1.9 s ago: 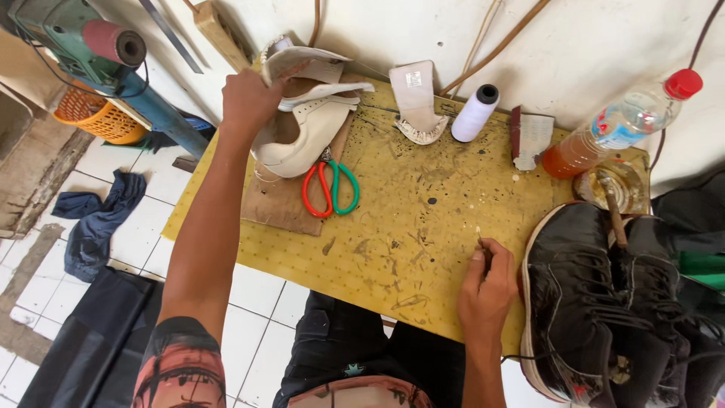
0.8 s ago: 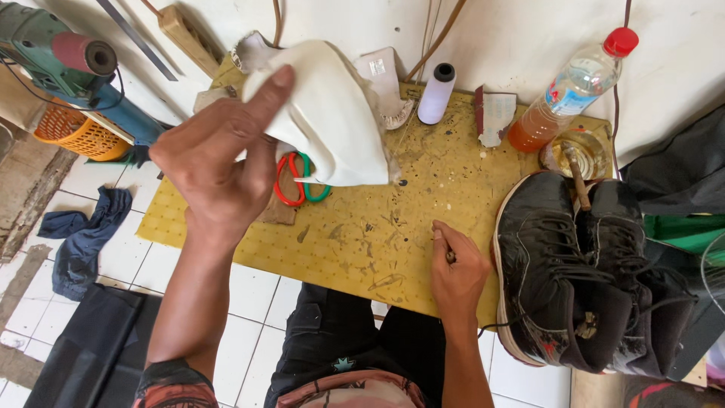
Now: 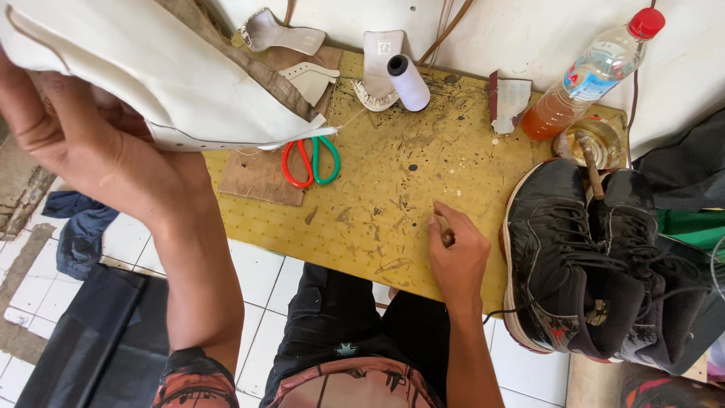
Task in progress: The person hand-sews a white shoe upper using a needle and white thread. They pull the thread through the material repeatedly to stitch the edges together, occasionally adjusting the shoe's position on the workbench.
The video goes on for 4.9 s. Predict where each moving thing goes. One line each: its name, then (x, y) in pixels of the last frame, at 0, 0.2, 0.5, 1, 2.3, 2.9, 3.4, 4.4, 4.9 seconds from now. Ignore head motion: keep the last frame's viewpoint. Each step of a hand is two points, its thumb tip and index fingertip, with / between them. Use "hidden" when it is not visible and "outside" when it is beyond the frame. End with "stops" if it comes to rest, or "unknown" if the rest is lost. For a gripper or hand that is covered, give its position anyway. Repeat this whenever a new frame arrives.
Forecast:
white leather shoe upper: (159, 70) (177, 83) (190, 99) (130, 101) (290, 171) (293, 173) (292, 167) (317, 176) (323, 181)
spool of white thread: (408, 83) (386, 107) (378, 126) stops
wooden-handled stitching awl: (449, 238) (431, 226) (367, 186) (423, 192) (402, 245) (404, 248) (412, 254) (411, 266) (410, 272)
left hand: (53, 58)/(0, 29) (101, 68)/(16, 14) (132, 72)/(56, 15) (42, 87)/outside (323, 221)/(252, 149) (324, 219)/(253, 151) (315, 214)/(235, 154) (343, 240)/(280, 181) (346, 238)/(300, 171)
right hand: (434, 219)/(434, 207) (411, 198)/(412, 166) (338, 174)/(331, 145) (412, 169)/(401, 172) (344, 251)/(362, 179) (356, 250)/(363, 176) (364, 241)/(387, 189) (360, 246)/(357, 244) (383, 259)/(379, 266)

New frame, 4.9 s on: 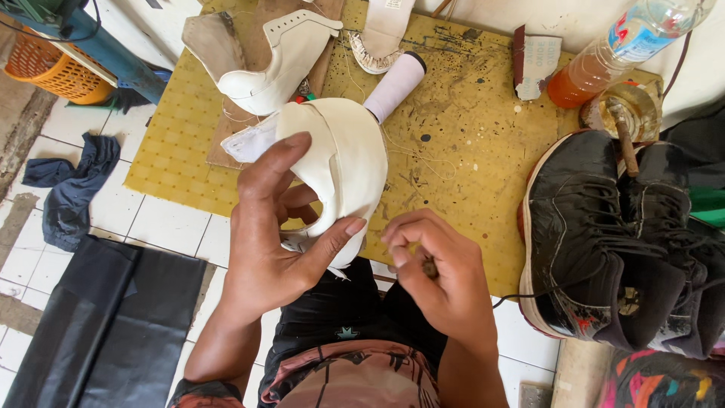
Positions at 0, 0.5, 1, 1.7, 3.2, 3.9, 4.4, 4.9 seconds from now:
white leather shoe upper: (334, 164) (360, 182) (348, 207) (368, 201) (365, 192) (342, 219) (395, 305) (387, 251)
wooden-handled stitching awl: (428, 265) (438, 248) (419, 277) (432, 264) (419, 251) (432, 248) (429, 248) (468, 280)
left hand: (355, 226)/(301, 147) (368, 265)/(381, 266) (377, 267)/(368, 250) (386, 273)/(387, 267) (388, 255)/(373, 255) (373, 274)/(364, 283) (402, 353)/(378, 356) (405, 292)/(390, 295)
right hand: (398, 249)/(393, 257) (402, 238)/(412, 198) (384, 264)/(401, 228) (403, 267)/(438, 248) (399, 251)/(422, 231) (407, 229)/(412, 215) (404, 234)/(409, 220) (441, 270)/(444, 242)

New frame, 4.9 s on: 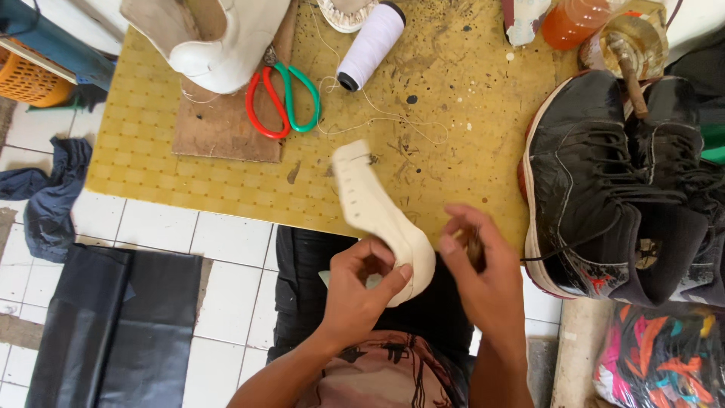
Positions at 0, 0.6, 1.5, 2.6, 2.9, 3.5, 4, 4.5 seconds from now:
white leather shoe upper: (385, 227) (354, 251) (367, 214) (376, 208) stops
wooden-handled stitching awl: (473, 247) (411, 269) hidden hidden hidden hidden hidden hidden
left hand: (409, 267)/(393, 272) (391, 275)/(385, 282) (383, 219)/(379, 211) (383, 210)/(385, 208) stops
right hand: (445, 240)/(445, 211) (383, 275)/(397, 224) (400, 217)/(388, 205) (399, 208)/(390, 198) (399, 204)/(390, 195) (399, 202)/(392, 196) (399, 201)/(388, 185) (400, 202)/(389, 184)

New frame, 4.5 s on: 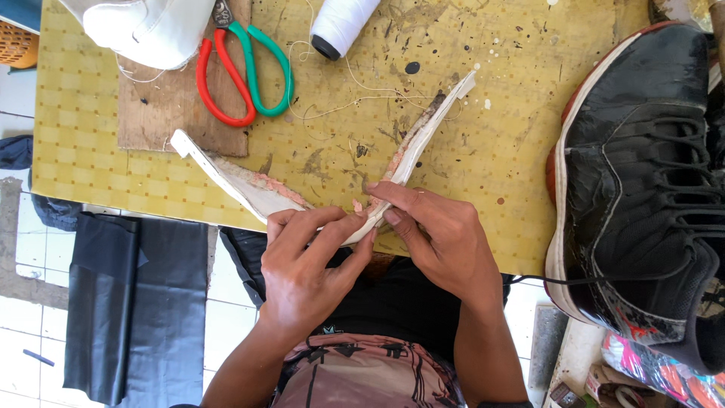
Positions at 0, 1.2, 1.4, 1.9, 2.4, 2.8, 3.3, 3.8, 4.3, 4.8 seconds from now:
wooden-handled stitching awl: hidden hidden (423, 230) (397, 234) (397, 235) (395, 232) (393, 229) (394, 230) (391, 227) (389, 224)
left hand: (369, 221)/(365, 221) (376, 217)/(375, 210) stops
right hand: (389, 213)/(375, 189) (389, 208)/(377, 203) (388, 216)/(384, 188) (400, 246)/(392, 217) (396, 243)/(388, 216) (400, 236)/(386, 219) (401, 236)/(385, 221) (401, 234)/(387, 222) (397, 229)/(384, 222) (400, 226)/(376, 199)

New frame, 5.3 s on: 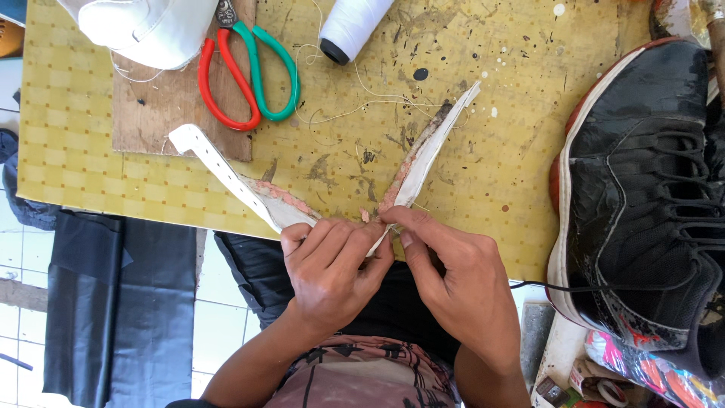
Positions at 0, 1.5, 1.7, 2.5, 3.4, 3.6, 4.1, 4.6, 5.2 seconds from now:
wooden-handled stitching awl: (399, 232) (429, 251) (400, 238) (405, 234) (401, 235) (398, 233) (422, 244) stops
right hand: (408, 235)/(385, 216) (400, 233)/(404, 214) (405, 239)/(395, 226) (413, 237)/(397, 222) (409, 236)/(399, 220) (408, 235)/(384, 209) (398, 225)/(385, 210) (397, 221)/(385, 210) (395, 217)/(382, 211)

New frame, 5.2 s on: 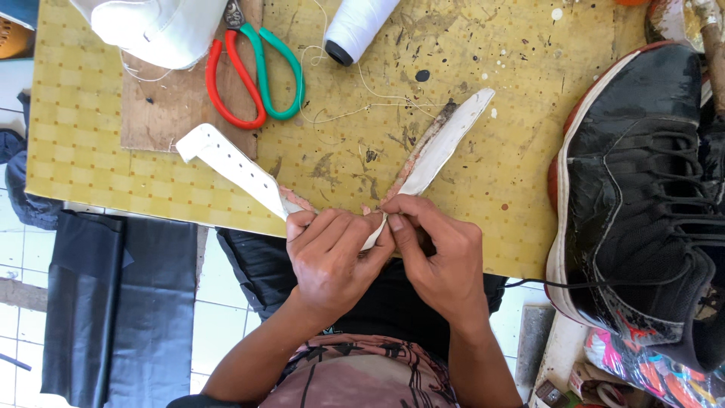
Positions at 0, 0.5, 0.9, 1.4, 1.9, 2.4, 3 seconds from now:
white leather shoe upper: (372, 230) (375, 215) (351, 231) stops
spool of white thread: (360, 25) (360, 25) (360, 25) outside (124, 213) outside hidden
wooden-handled stitching awl: (423, 240) (462, 233) (450, 231) stops
left hand: (380, 211)/(379, 225) (411, 219)/(385, 206) (332, 189)/(321, 155) (373, 29)/outside (156, 256)/(41, 52) outside unknown
right hand: (396, 213)/(384, 208) (424, 210)/(431, 188) (490, 205)/(487, 194) (507, 220)/(490, 202) (511, 239)/(530, 221) outside outside

